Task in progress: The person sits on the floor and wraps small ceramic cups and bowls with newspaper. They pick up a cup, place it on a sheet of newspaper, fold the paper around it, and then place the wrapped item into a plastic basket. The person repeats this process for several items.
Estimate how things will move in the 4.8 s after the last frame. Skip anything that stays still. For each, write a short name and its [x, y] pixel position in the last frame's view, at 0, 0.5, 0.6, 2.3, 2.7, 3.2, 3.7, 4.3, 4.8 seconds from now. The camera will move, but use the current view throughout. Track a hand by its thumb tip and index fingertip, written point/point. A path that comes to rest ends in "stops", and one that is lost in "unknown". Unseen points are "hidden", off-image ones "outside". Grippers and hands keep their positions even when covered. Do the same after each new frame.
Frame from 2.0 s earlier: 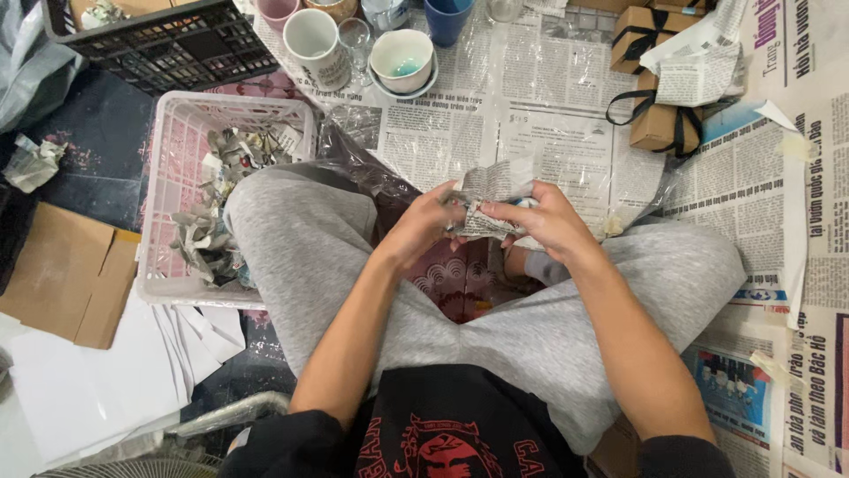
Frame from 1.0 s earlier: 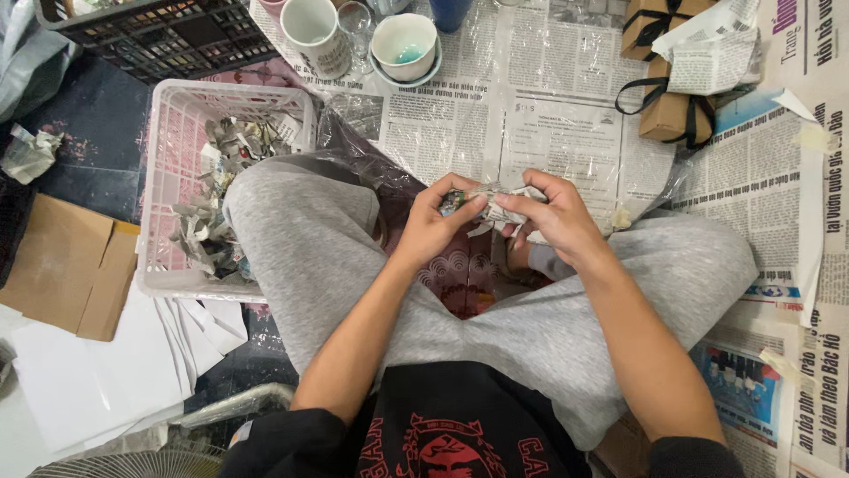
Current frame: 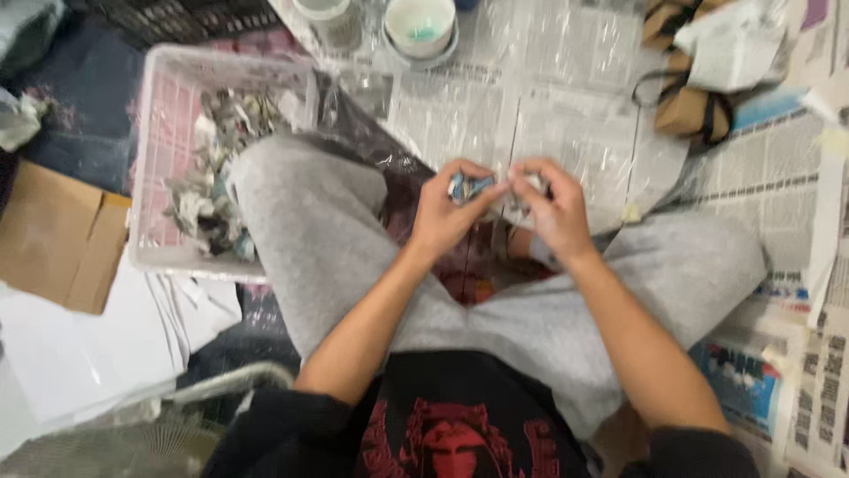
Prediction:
small ceramic piece wrapped in newspaper: [494, 190] [476, 203] [477, 203] outside hidden hidden hidden hidden hidden
left hand: [497, 196]/[484, 187] [474, 188]/[452, 181] [478, 188]/[466, 177] [450, 182]/[447, 142] [259, 226]/[251, 214] [311, 250]/[293, 240] [284, 268]/[279, 251] [274, 241]/[235, 289] [302, 206]/[264, 233]
right hand: [514, 183]/[512, 178] [512, 207]/[497, 192] [510, 205]/[505, 197] outside [278, 227]/[263, 206] [254, 252]/[261, 228] [266, 244]/[272, 218] [259, 243]/[261, 217] [267, 238]/[270, 211]

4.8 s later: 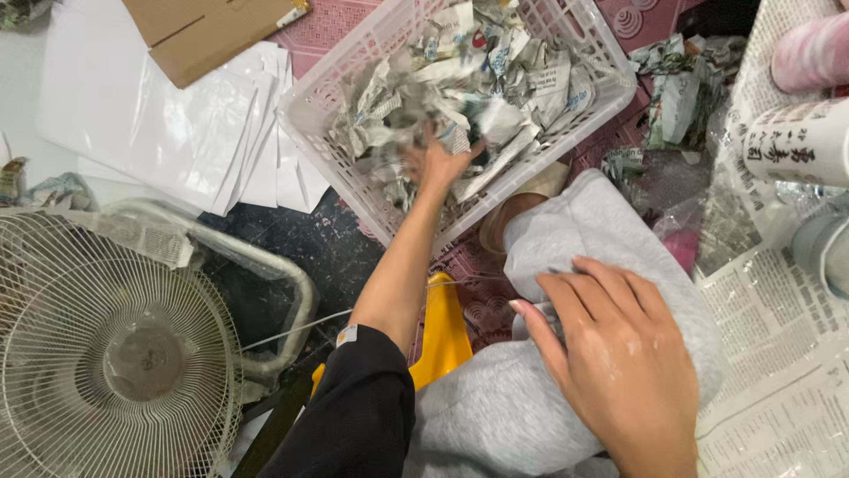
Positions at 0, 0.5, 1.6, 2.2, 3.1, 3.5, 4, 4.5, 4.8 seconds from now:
crumpled newspaper sheet with blue headline: hidden [376, 106] [368, 83] [352, 109] [463, 119] [641, 302] hidden outside outside
left hand: [482, 144]/[421, 123] [486, 171]/[455, 151] [375, 126]/[386, 83] [359, 146]/[345, 156] [376, 181]/[389, 144] [405, 217]/[396, 177] [723, 372]/[764, 374] [769, 453]/outside [719, 418]/[771, 426]
right hand: [523, 311]/[550, 280] [518, 313]/[544, 279] [523, 303]/[545, 266] [521, 297]/[546, 266] [519, 294]/[544, 264] [532, 300]/[561, 267] [747, 452]/[845, 423] outside outside

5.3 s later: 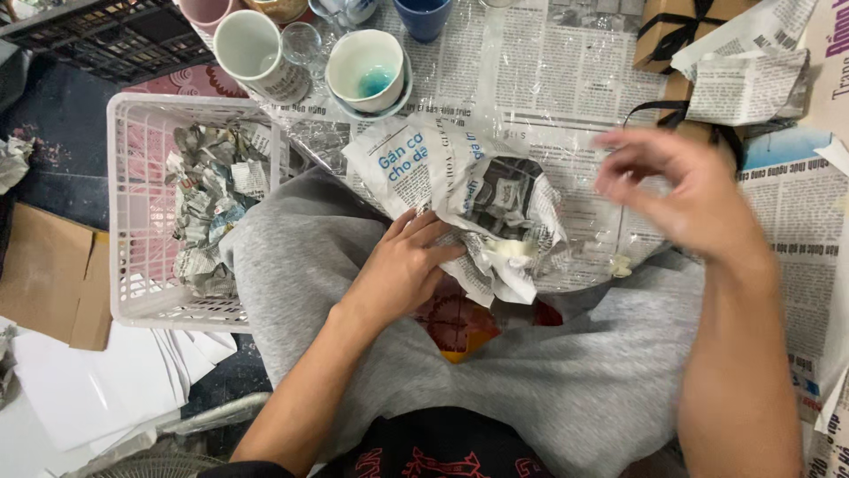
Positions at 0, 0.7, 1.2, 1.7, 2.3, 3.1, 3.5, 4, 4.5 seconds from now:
crumpled newspaper sheet with blue headline: [462, 199] [545, 174] [553, 183] [517, 211] [514, 197] [511, 195] [505, 195] [501, 193] [507, 197]
left hand: [438, 269]/[463, 249] [417, 259]/[449, 239] [414, 262]/[441, 245] [497, 215]/[516, 191] [526, 226]/[520, 206] [540, 238]/[538, 219] [526, 229]/[526, 213] [525, 228]/[528, 219] [525, 217]/[532, 211]
right hand: [594, 183]/[585, 141] [697, 123]/[713, 64] [679, 104]/[659, 92] [584, 223]/[577, 155] [586, 215]/[584, 204] [578, 218]/[581, 214] [556, 223]/[554, 200] [543, 231]/[543, 222] [548, 230]/[551, 214]

